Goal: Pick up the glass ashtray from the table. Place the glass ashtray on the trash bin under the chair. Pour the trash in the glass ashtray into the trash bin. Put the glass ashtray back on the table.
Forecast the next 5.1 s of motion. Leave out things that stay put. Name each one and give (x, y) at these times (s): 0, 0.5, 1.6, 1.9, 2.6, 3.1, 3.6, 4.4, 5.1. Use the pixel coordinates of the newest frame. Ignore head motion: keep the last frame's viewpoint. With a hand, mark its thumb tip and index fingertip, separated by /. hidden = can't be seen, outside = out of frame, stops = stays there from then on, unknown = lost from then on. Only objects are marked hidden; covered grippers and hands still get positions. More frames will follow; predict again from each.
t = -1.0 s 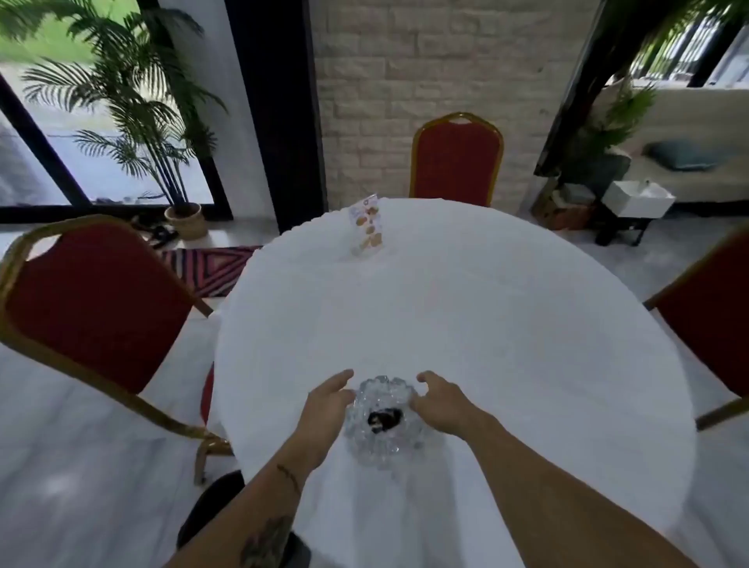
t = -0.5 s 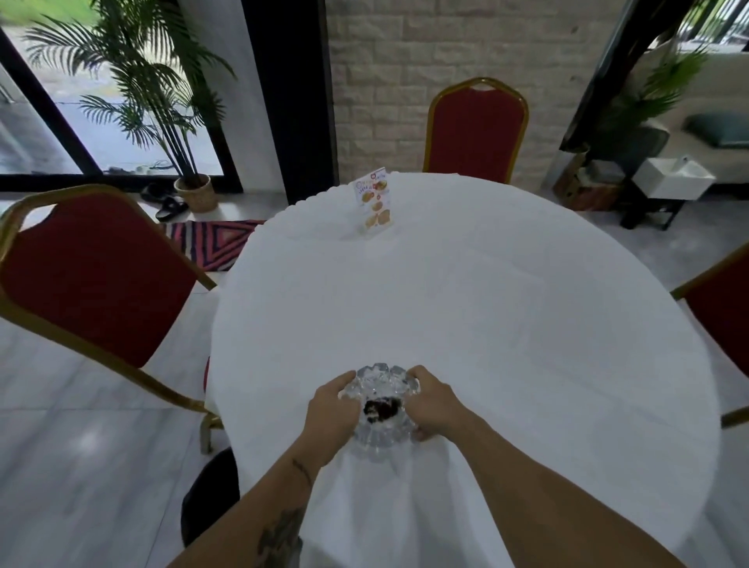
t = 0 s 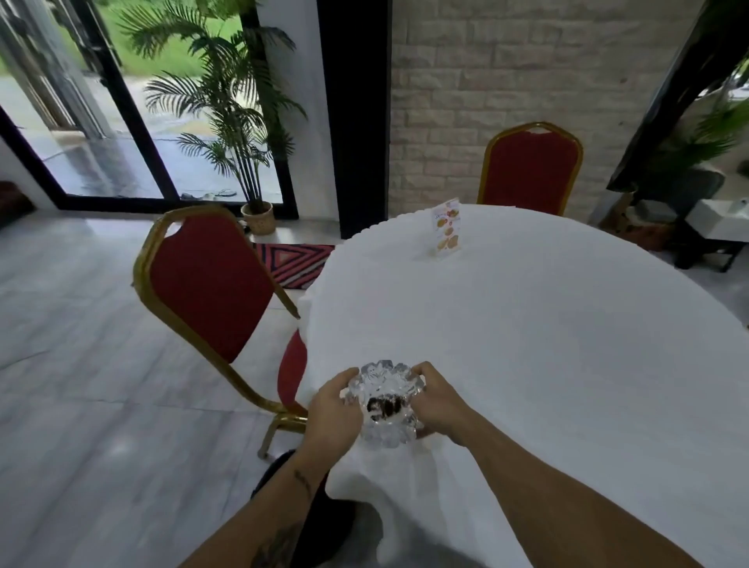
glass ashtray: (385, 402) (218, 458) (273, 477) (281, 484) (288, 497) (284, 496) (280, 495) (269, 490) (216, 472)
left hand: (350, 401)/(358, 374) (207, 446)/(220, 416) (254, 477)/(253, 471) (265, 484)/(273, 468) (285, 507)/(288, 481) (275, 502)/(283, 487) (269, 502)/(278, 484) (257, 484)/(260, 464) (196, 466)/(205, 451)
right hand: (418, 402)/(406, 381) (243, 447)/(251, 426) (294, 470)/(288, 458) (305, 481)/(290, 469) (306, 498)/(298, 476) (304, 496)/(293, 469) (299, 491)/(290, 471) (295, 476)/(284, 461) (249, 460)/(237, 442)

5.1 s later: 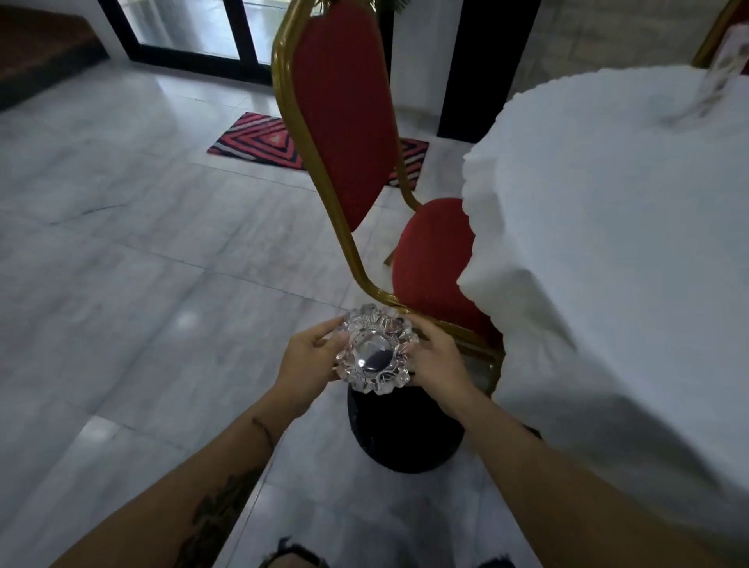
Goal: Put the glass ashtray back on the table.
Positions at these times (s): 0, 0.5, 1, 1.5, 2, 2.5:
glass ashtray: (374, 349) (472, 274) outside outside outside outside
left hand: (345, 337)/(351, 322) (422, 267)/(462, 230) (746, 291)/(745, 259) outside outside outside
right hand: (405, 345)/(391, 320) (533, 281)/(512, 236) outside outside outside outside

